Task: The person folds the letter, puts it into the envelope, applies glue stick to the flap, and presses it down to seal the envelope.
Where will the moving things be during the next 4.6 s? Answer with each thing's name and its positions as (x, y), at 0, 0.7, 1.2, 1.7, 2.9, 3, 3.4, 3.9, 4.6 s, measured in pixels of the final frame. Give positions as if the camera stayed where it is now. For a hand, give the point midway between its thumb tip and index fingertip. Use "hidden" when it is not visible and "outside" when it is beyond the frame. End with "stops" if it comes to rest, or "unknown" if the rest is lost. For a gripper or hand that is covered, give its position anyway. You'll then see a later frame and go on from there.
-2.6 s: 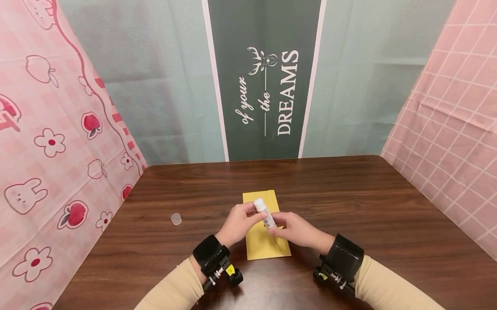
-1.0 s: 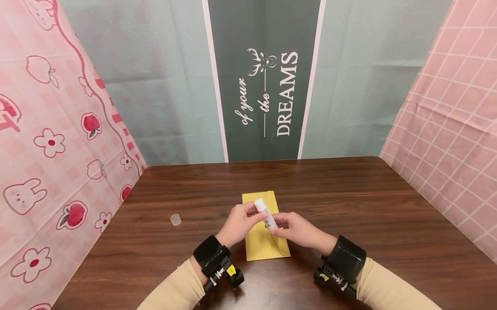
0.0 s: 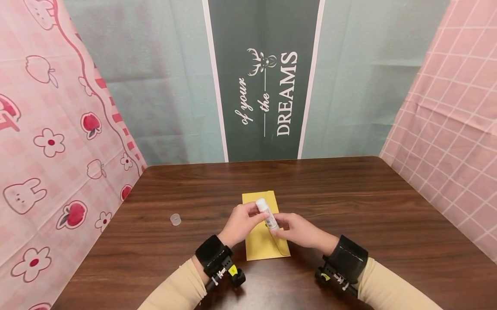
clear plastic glue stick cap: (175, 220) (175, 220) (175, 220) (175, 220) (176, 219) (176, 219) (181, 217) (209, 206) (245, 205)
left hand: (275, 215) (277, 218) (275, 216) (226, 205) (179, 218) (180, 219) (186, 217) (215, 205) (254, 204)

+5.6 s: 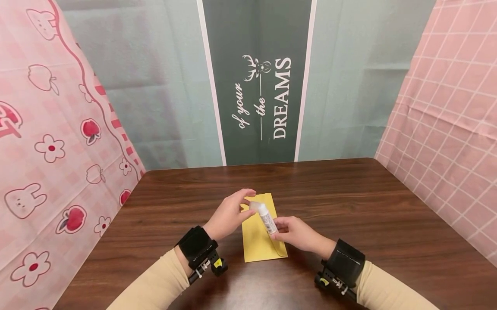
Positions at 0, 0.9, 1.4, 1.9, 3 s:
white glue stick: (268, 219) (267, 220) (268, 218) (269, 213) (219, 210)
clear plastic glue stick cap: (255, 206) (258, 205) (263, 206) (265, 200) (215, 198)
left hand: (261, 205) (263, 208) (268, 213) (270, 209) (222, 200)

